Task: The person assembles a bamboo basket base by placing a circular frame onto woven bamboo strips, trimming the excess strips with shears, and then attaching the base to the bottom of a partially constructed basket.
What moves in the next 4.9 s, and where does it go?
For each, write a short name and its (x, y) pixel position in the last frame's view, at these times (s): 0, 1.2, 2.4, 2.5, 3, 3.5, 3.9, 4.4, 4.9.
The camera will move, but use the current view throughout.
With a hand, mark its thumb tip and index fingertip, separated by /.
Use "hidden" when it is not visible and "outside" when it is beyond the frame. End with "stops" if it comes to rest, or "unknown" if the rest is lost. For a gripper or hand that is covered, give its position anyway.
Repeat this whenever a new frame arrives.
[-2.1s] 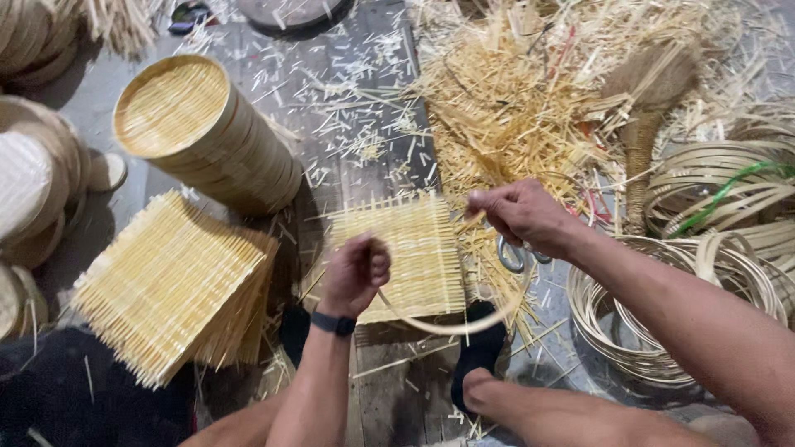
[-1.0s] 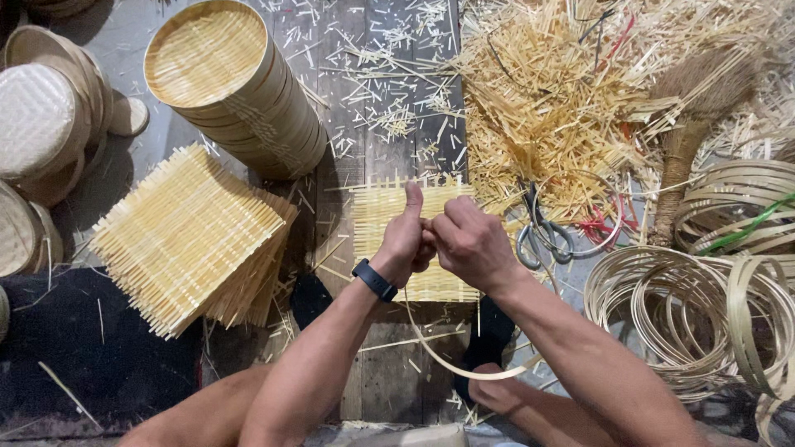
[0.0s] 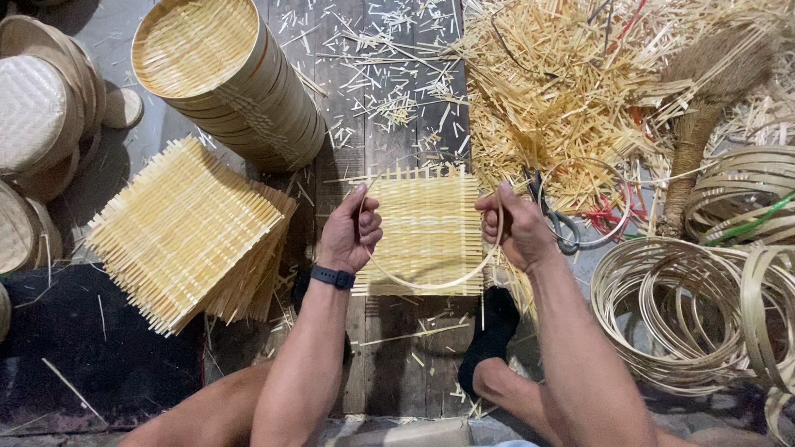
thin bamboo hoop frame: (430, 240) (411, 237) (418, 230) (419, 228) (413, 241) (419, 244) (425, 221) (412, 229) (418, 237)
woven bamboo mat: (419, 233) (419, 233) (414, 221) (416, 222) (412, 236) (419, 241) (431, 217) (417, 223) (423, 232)
round wooden mold with handle: hidden hidden hidden hidden hidden hidden (424, 217) (414, 226) (420, 236)
large metal shears: (548, 217) (548, 217) (548, 217) (548, 217) (548, 217) (548, 217) (548, 217) (560, 164) (543, 184)
left hand: (363, 188)/(373, 205) (363, 239)/(357, 233) (406, 191)/(404, 182) (408, 188)/(410, 184) (409, 187)/(411, 191) (416, 201)/(410, 193) (410, 248)/(425, 231) (441, 242)/(404, 203) (442, 261)/(437, 216)
right hand: (501, 183)/(483, 207) (459, 228)/(463, 223) (381, 281)/(387, 240) (385, 284)/(389, 243) (422, 205)/(438, 203) (462, 183)/(459, 204) (551, 226)/(561, 236) (520, 243)/(545, 224) (506, 260)/(512, 266)

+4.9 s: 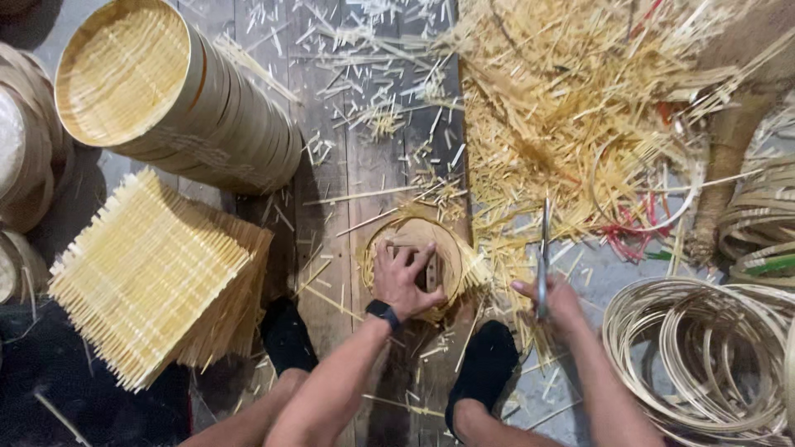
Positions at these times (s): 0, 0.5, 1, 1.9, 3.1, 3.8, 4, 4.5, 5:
thin bamboo hoop frame: (414, 263) (416, 262) (426, 264) (428, 276) (417, 270) (415, 264) (412, 267) (412, 270) (418, 271)
woven bamboo mat: (416, 262) (416, 261) (429, 266) (427, 281) (415, 269) (415, 263) (412, 264) (413, 267) (419, 270)
round wooden mold with handle: (416, 262) (420, 258) (428, 263) (428, 277) (417, 271) (413, 265) (410, 266) (409, 269) (416, 271)
large metal shears: (544, 263) (479, 283) (500, 263) (484, 248) (473, 247) (482, 240) (482, 245) (485, 249) (478, 245)
left hand: (441, 290)/(435, 240) (436, 283)/(396, 228) (446, 281)/(406, 231) (427, 308)/(439, 240) (410, 293)/(438, 242) (422, 294)/(404, 230) (414, 300)/(408, 233) (437, 293)/(413, 231) (423, 302)/(432, 244)
right hand: (522, 281)/(530, 285) (464, 294)/(468, 311) (512, 273)/(529, 269) (491, 258)/(516, 250) (505, 253)/(507, 245) (485, 252)/(511, 241) (492, 257)/(508, 255) (490, 256)/(509, 241) (489, 252)/(508, 242)

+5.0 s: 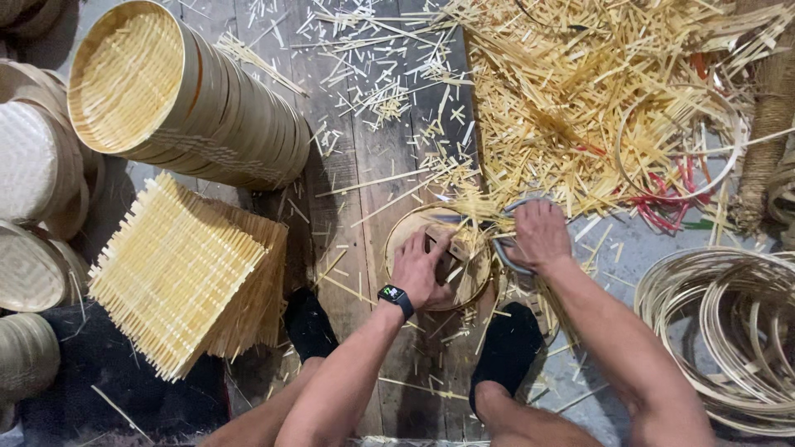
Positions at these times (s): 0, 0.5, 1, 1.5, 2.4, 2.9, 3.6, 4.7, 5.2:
thin bamboo hoop frame: (437, 258) (433, 259) (429, 257) (437, 262) (470, 274) (469, 269) (464, 244) (456, 228) (473, 218)
round wooden mold with handle: (439, 258) (434, 259) (430, 257) (438, 261) (469, 277) (467, 270) (464, 241) (466, 232) (487, 227)
large metal shears: (497, 227) (496, 228) (493, 231) (485, 226) (612, 208) stops
left hand: (445, 289)/(449, 229) (433, 292)/(463, 241) (448, 296)/(464, 243) (442, 309)/(475, 269) (471, 218)/(463, 217) (440, 222)/(437, 219) (418, 249)/(426, 249) (429, 265)/(425, 254) (440, 228)/(443, 213)
right hand: (513, 234)/(532, 222) (535, 237)/(540, 236) (532, 240)/(535, 237) (514, 240)/(527, 226) (507, 250)/(512, 246) (508, 252)/(519, 251) (518, 248)/(514, 254) (481, 258)/(517, 213) (467, 262)/(516, 215)

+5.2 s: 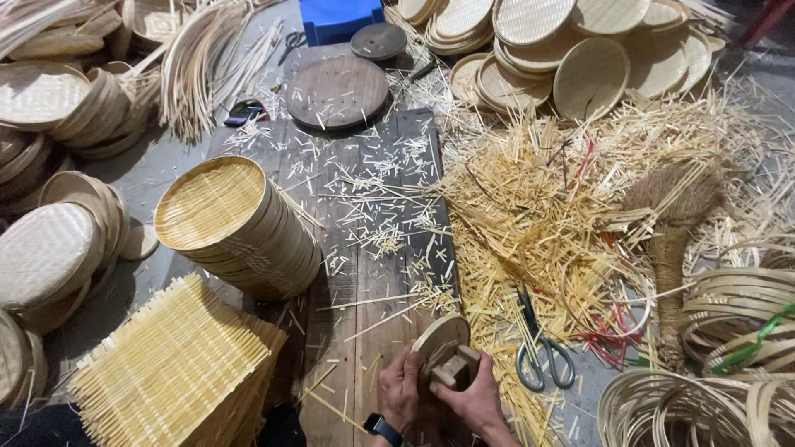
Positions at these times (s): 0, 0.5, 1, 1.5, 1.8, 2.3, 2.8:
thin bamboo hoop frame: (437, 349) (444, 356) (390, 366) (358, 340) (387, 339) (407, 347) (429, 308)
woven bamboo mat: hidden hidden (390, 366) (358, 340) (387, 339) (410, 347) (429, 308)
round wooden mold with handle: (448, 358) (457, 365) (460, 376) (435, 362) (450, 356) (420, 372) (420, 372)
left hand: (412, 353)/(413, 344) (423, 358)/(424, 337) (350, 350)/(358, 352) (295, 328)/(308, 329) (328, 322)/(337, 324) (402, 320)/(389, 309) (399, 359)/(413, 343)
right hand: (433, 388)/(471, 350) (454, 383)/(458, 365) (475, 373)/(456, 360) (495, 362)/(482, 358) (474, 365)/(487, 345) (467, 415)/(469, 413) (466, 408)/(474, 416)

